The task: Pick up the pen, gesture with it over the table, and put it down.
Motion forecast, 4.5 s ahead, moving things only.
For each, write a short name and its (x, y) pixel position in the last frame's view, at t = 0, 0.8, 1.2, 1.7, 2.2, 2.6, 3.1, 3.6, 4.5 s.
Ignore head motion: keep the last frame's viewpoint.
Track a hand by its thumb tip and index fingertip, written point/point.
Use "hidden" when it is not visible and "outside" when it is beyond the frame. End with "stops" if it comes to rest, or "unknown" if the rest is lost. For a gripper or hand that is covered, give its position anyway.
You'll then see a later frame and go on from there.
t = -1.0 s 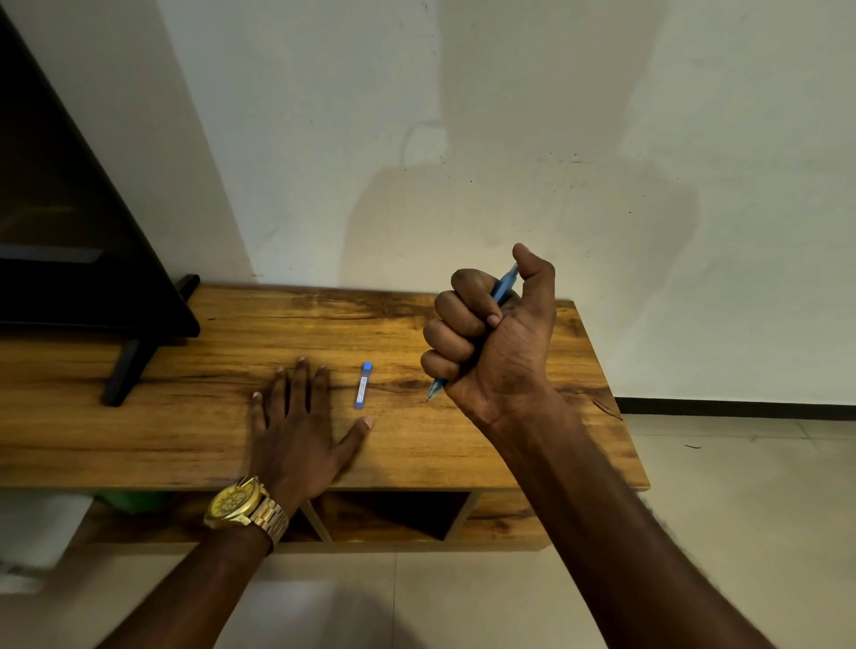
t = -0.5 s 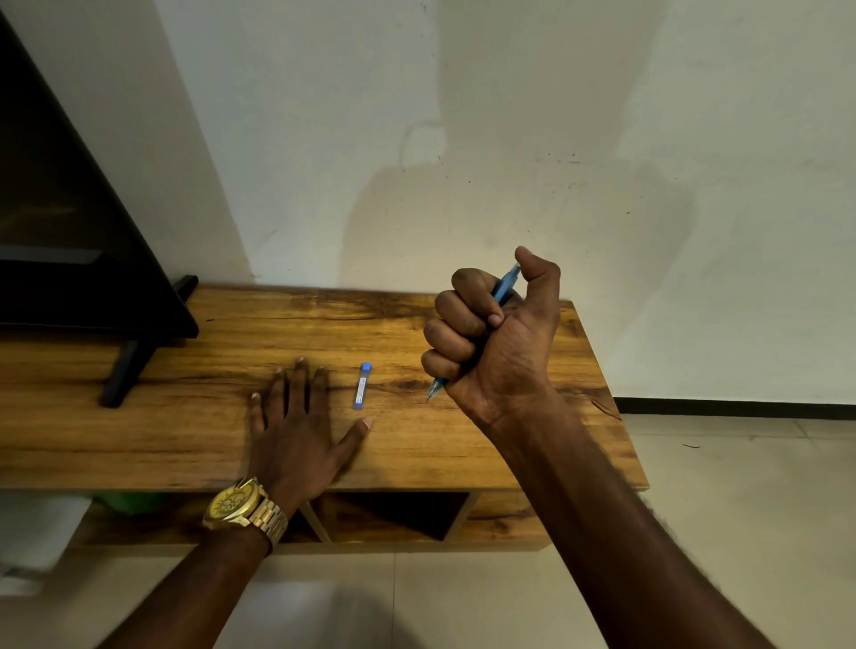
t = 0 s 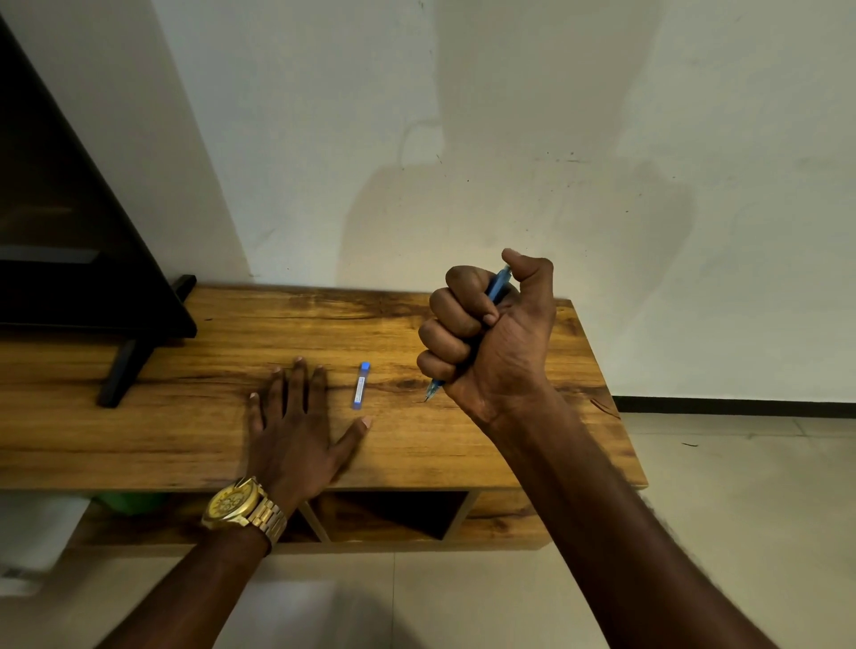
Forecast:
blue mechanical pencil: (469, 333) (473, 329) (474, 329) (475, 332) (475, 333) (480, 330) (501, 328) (494, 342) (446, 329)
left hand: (365, 416)/(318, 363) (364, 416)/(317, 365) (364, 416)/(318, 365) (365, 417)/(319, 365) (365, 417)/(319, 364) (365, 412)/(319, 366) (372, 379)/(380, 380) (400, 376)/(399, 388) (408, 377)/(410, 378)
right hand: (498, 252)/(491, 318) (505, 253)/(493, 318) (510, 252)/(494, 318) (514, 259)/(499, 319) (514, 259)/(500, 319) (521, 266)/(503, 323) (555, 293)/(532, 328) (541, 308)/(528, 343) (456, 294)/(434, 308)

